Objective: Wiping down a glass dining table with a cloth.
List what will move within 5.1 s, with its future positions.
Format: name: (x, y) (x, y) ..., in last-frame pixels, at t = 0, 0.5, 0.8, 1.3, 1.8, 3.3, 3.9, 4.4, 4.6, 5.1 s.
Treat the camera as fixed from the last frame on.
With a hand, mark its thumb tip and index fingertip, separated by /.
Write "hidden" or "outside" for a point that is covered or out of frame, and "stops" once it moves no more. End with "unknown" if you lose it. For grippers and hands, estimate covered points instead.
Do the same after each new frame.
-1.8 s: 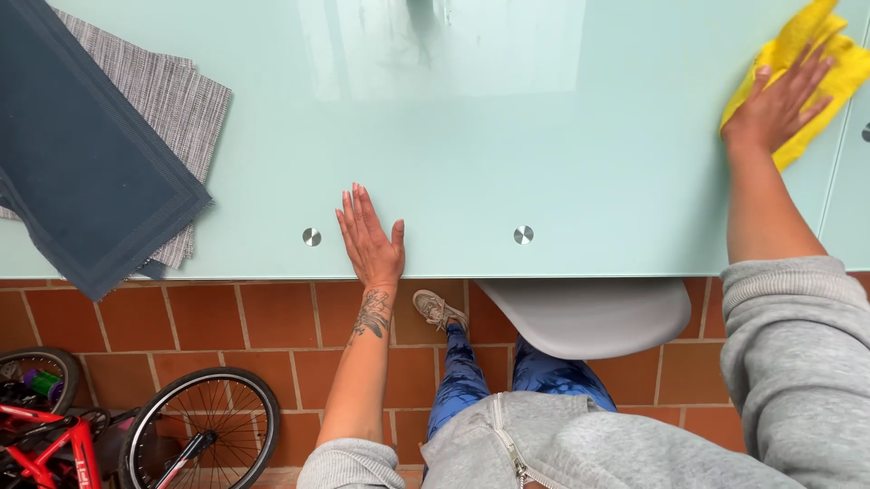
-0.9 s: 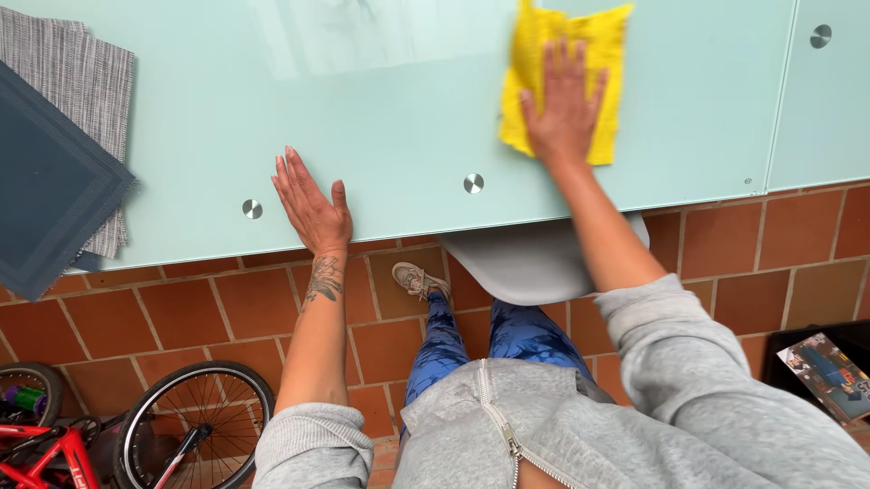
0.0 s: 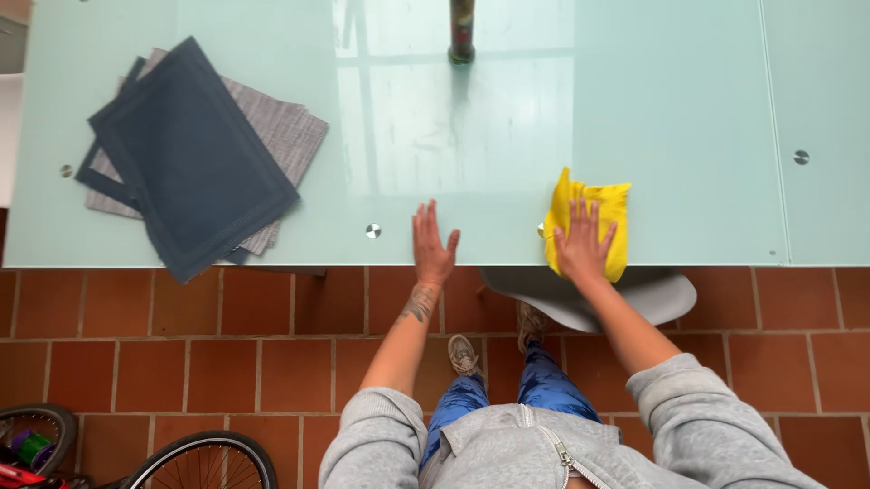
yellow cleaning cloth: (587, 228) (574, 289) (809, 400) outside outside outside outside outside outside outside
left hand: (462, 228)/(432, 199) (571, 313)/(545, 258) (805, 399)/(767, 340) outside outside outside outside outside outside outside
right hand: (557, 228)/(575, 199) (606, 269)/(575, 257) (835, 409)/(839, 375) outside outside outside outside outside outside outside

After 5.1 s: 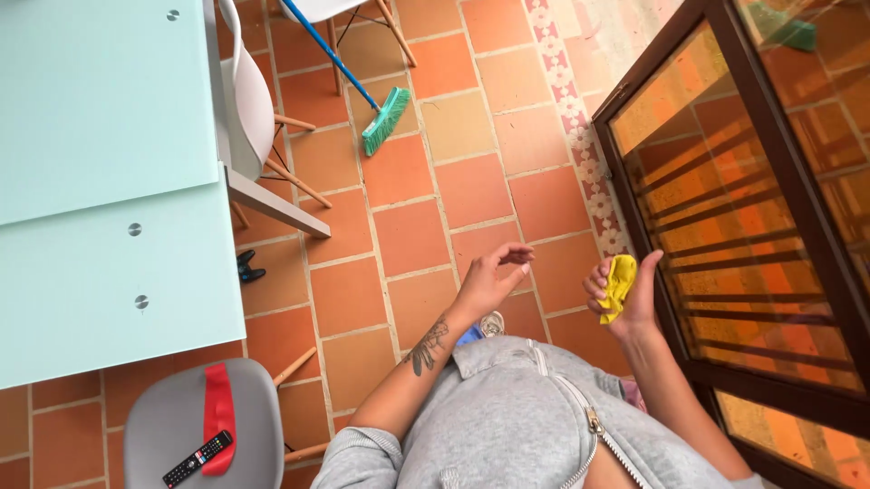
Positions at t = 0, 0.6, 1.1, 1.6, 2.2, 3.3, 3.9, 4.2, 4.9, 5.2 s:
yellow cleaning cloth: (617, 285) (610, 27) outside outside outside outside outside outside outside outside
left hand: (525, 267)/(526, 252) outside outside outside outside outside outside stops
right hand: (657, 252)/(610, 274) (606, 0)/outside outside outside outside outside outside outside outside outside

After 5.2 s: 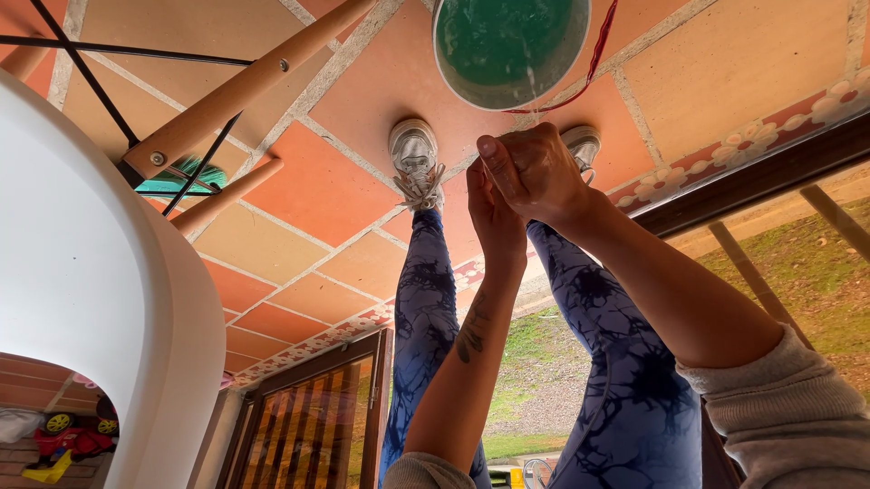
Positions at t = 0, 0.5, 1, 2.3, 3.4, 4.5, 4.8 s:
yellow cleaning cloth: (575, 140) (595, 165) hidden hidden hidden hidden hidden
left hand: (503, 171)/(499, 150) (498, 190)/(494, 165) unknown
right hand: (483, 137)/(505, 174) (632, 144)/(582, 77) unknown

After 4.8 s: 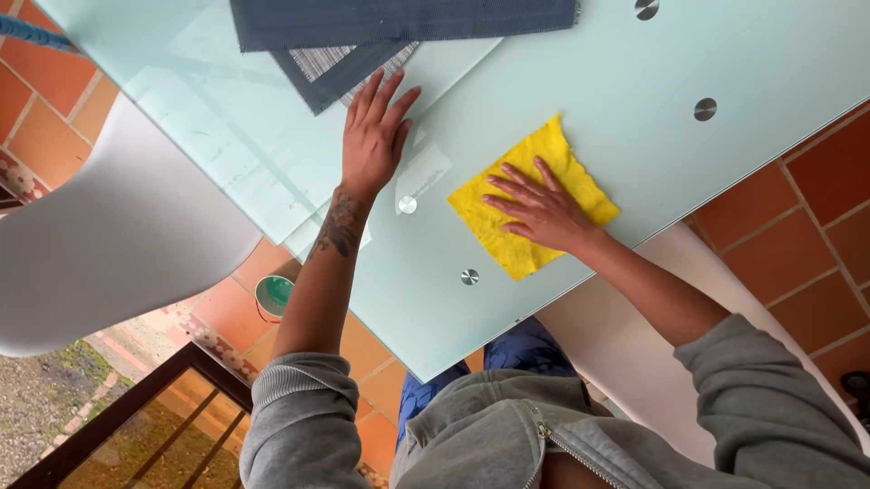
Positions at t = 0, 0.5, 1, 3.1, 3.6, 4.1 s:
yellow cleaning cloth: (533, 197) (666, 8) hidden (519, 122) (652, 199) (664, 198)
stack of blue and grey placemats: (387, 30) outside outside stops
right hand: (502, 224)/(487, 197) (591, 16)/outside unknown

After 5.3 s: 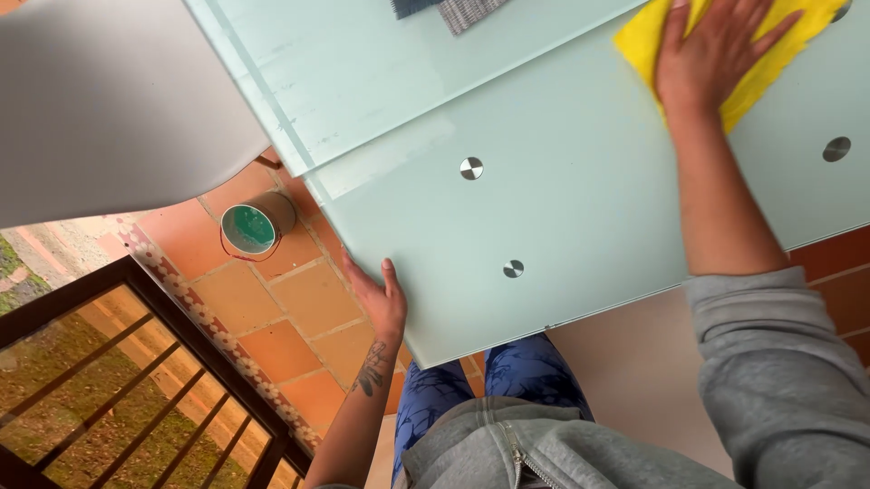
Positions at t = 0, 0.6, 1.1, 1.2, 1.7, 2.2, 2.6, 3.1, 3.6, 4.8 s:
yellow cleaning cloth: hidden (398, 360) (400, 250) (340, 189) (225, 49) outside outside outside outside (227, 85)
left hand: (387, 257)/(341, 247) (356, 323)/(325, 290) (210, 271)/(189, 243) (164, 208)/(139, 177) outside outside unknown

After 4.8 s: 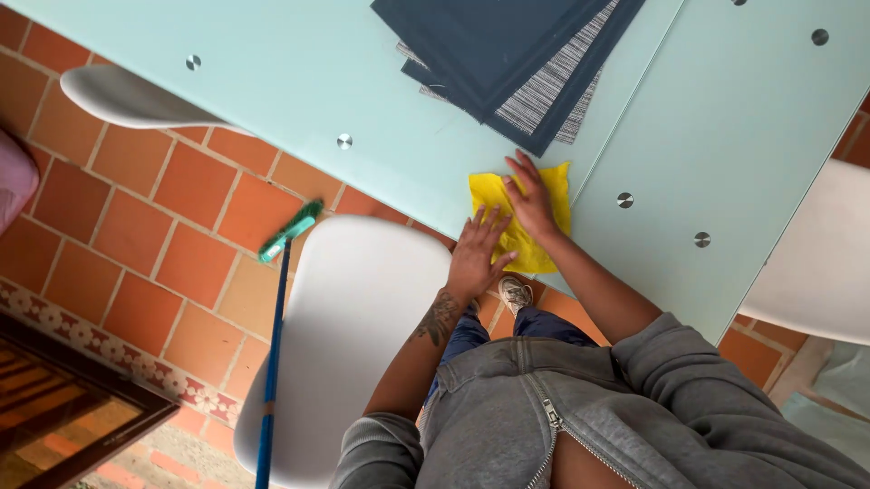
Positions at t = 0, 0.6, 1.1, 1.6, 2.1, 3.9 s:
yellow cleaning cloth: (521, 217) (515, 195) (515, 195) (518, 198) (489, 190) hidden
stack of blue and grey placemats: (510, 48) (504, 11) (573, 40) (714, 133) (671, 118) (671, 118)
left hand: (513, 250)/(503, 213) (498, 228)/(494, 193) (496, 223)/(490, 192) (483, 212)/(481, 197) (417, 174)/(406, 157) (408, 131)/(367, 109)
right hand: (508, 180)/(511, 159) outside/(579, 19) (657, 56)/(675, 64) (801, 159)/(841, 141) (448, 226)/(438, 184) unknown

